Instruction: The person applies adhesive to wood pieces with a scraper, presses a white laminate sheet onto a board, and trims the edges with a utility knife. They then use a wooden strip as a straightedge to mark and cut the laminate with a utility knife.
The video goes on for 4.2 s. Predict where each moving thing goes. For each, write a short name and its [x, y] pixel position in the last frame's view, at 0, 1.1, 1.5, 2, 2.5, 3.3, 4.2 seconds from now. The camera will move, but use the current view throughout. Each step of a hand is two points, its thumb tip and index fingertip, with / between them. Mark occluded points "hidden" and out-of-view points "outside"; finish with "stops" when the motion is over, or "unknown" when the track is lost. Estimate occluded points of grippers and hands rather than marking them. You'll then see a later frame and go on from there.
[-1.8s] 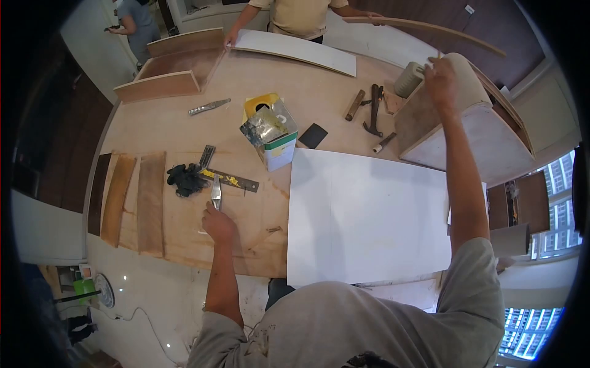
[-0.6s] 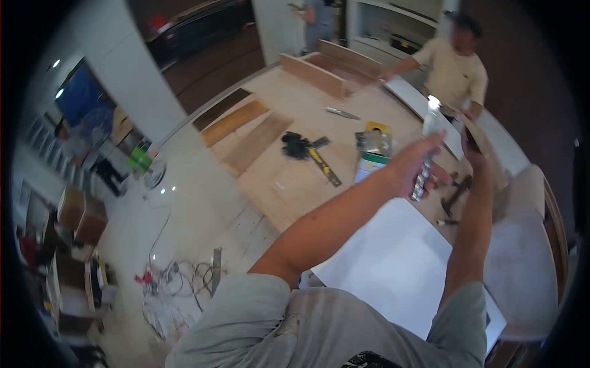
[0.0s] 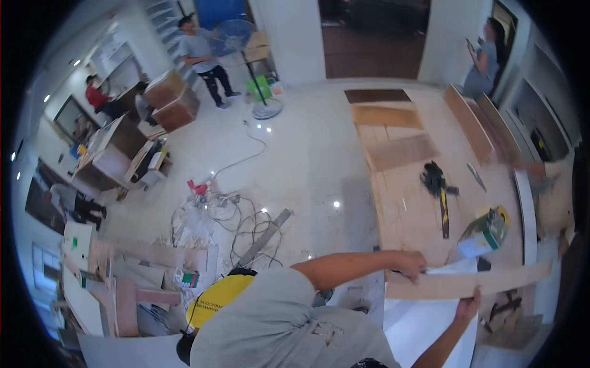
silver utility knife: [431, 270] [348, 317] [356, 319] [353, 319] [353, 320] [348, 321] [346, 317]
long wooden strip: [470, 284] [431, 312] [432, 312] [420, 313] [431, 314] stops
yellow pencil: hidden [461, 328] [470, 309] [460, 319] [402, 359] [469, 319] [472, 304]
large white laminate sheet: [429, 322] [429, 322] [429, 322] [429, 322] [421, 344] [419, 338] [419, 338]
left hand: [413, 280]/[421, 270] [347, 321]/[335, 317] [355, 322]/[349, 320] [356, 321]/[349, 320] [355, 322]/[349, 321] [351, 322]/[341, 321] [349, 319]/[338, 318]
right hand: [479, 289]/[477, 280] [445, 321]/[456, 325] [454, 297]/[470, 307] [437, 314]/[458, 314] [379, 359]/[404, 353] [455, 307]/[468, 315] [454, 295]/[471, 300]

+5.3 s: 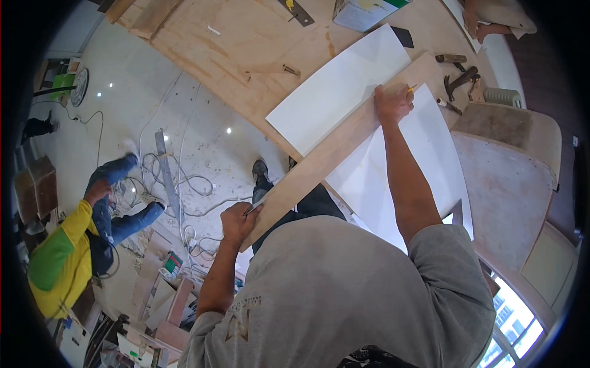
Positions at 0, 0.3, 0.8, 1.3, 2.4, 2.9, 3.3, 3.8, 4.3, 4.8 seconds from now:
silver utility knife: [254, 207] [252, 207] [261, 209] [253, 210] [256, 205] [251, 208] [294, 147] [352, 103] [368, 93] [449, 142]
long wooden strip: [339, 144] [334, 150] [336, 152] [334, 151] [343, 142] [342, 143] [347, 138] [356, 134] [369, 118] [377, 113]
left hand: [260, 207]/[249, 215] [259, 207]/[249, 214] [265, 212]/[255, 220] [261, 208]/[251, 215] [261, 207]/[251, 213] [260, 207]/[249, 213] [297, 172]/[297, 166] [349, 119]/[341, 113] [362, 110]/[355, 103] [443, 141]/[444, 138]
right hand: [380, 88]/[407, 85] [379, 87]/[405, 86] [381, 90]/[402, 87] [380, 88]/[402, 87] [385, 86]/[406, 88] [391, 93]/[403, 89] [391, 94]/[404, 89] [393, 97]/[405, 88] [387, 89]/[409, 88] [387, 90]/[409, 90]

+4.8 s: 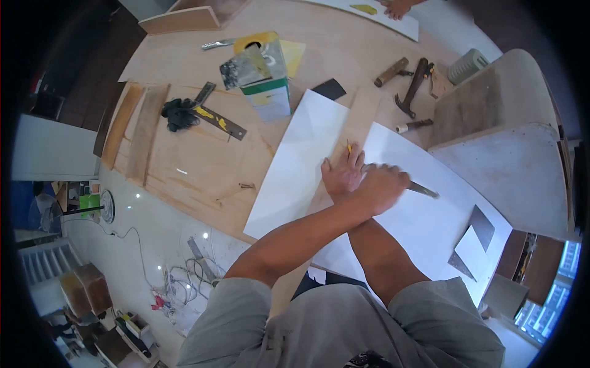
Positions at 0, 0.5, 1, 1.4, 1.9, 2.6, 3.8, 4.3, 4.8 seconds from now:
silver utility knife: [406, 183] [389, 156] [415, 163] [311, 207] [247, 291] [237, 320] [269, 255] [332, 151] [320, 162]
long wooden strip: [330, 189] [344, 159] [330, 186] [328, 198] [314, 226] [310, 230] [320, 216] [327, 203] [320, 204]
yellow pencil: [349, 147] [348, 147] [350, 148] [351, 149] [350, 148] [350, 138] [346, 146] [309, 152] [272, 159]
left hand: [397, 187]/[399, 181] [392, 161]/[390, 159] [408, 170]/[408, 163] [317, 223]/[313, 208] [255, 304]/[253, 301] [247, 329]/[245, 327] [276, 261]/[272, 260] [340, 154]/[335, 151] [328, 163]/[323, 164]
right hand: [330, 162]/[351, 147] [328, 160]/[350, 147] [323, 158]/[345, 143] [328, 162]/[351, 148] [328, 162]/[351, 149] [328, 155]/[350, 144] [334, 163]/[341, 143] [324, 166]/[334, 144] [322, 168]/[327, 149]

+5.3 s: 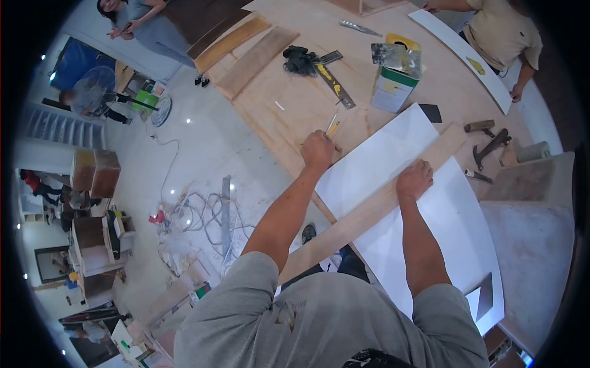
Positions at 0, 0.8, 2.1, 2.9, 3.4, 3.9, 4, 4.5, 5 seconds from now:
silver utility knife: [329, 127] [361, 205] [358, 181] [391, 156] [425, 147] [434, 138] [434, 138] [435, 136] [431, 140]
long wooden strip: [373, 210] [386, 198] [383, 202] [375, 208] [380, 201] stops
left hand: [325, 138]/[324, 137] [373, 207]/[368, 213] [356, 197]/[356, 178] [384, 167]/[386, 153] [419, 158]/[422, 145] [429, 149]/[430, 137] [429, 148]/[430, 137] [428, 149]/[430, 136] [425, 152]/[427, 141]

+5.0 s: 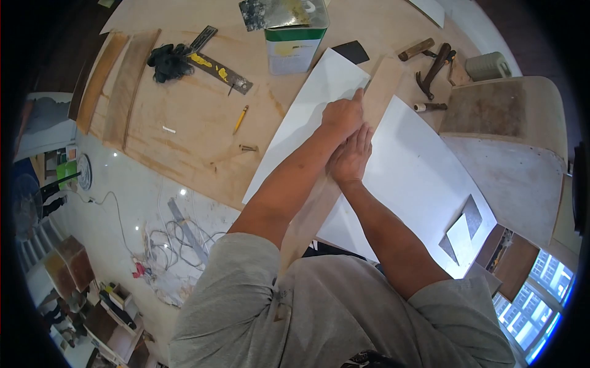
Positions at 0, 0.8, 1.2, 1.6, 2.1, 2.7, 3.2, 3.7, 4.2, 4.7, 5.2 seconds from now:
silver utility knife: [363, 90] [355, 92] [367, 88] [365, 90] [354, 106] [371, 81] [363, 93] [368, 79] [370, 80] [368, 80] [349, 116]
left hand: [360, 109]/[358, 93] [354, 108]/[347, 100] [365, 99]/[359, 93] [365, 98]/[360, 97] [353, 121]/[345, 112] [364, 109]/[365, 81] [359, 120]/[358, 93] [361, 102]/[362, 79] [361, 102]/[363, 81] [362, 105]/[362, 82] [342, 142]/[343, 118]

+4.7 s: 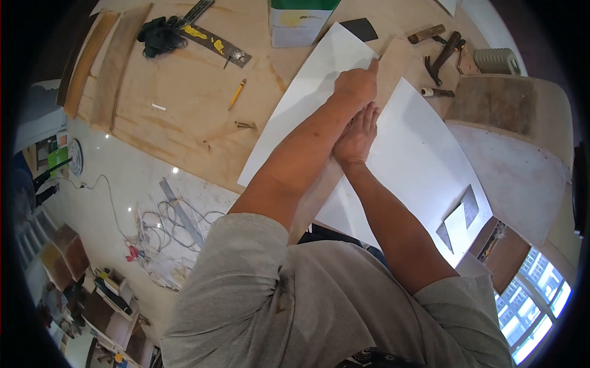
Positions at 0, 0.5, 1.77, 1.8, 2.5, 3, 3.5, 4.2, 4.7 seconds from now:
silver utility knife: [378, 59] [356, 94] [304, 170] [305, 169] [293, 197] [269, 223] [366, 74] [378, 63] [351, 105]
long wooden strip: [332, 167] [326, 172] [319, 188] [319, 188] [319, 185] [325, 172] [331, 165] [339, 152] [331, 168]
left hand: [370, 84]/[370, 60] [347, 121]/[349, 96] [297, 201]/[298, 174] [298, 201]/[299, 173] [281, 225]/[284, 201] [267, 243]/[263, 219] [361, 96]/[359, 73] [371, 85]/[370, 63] [341, 132]/[343, 104]

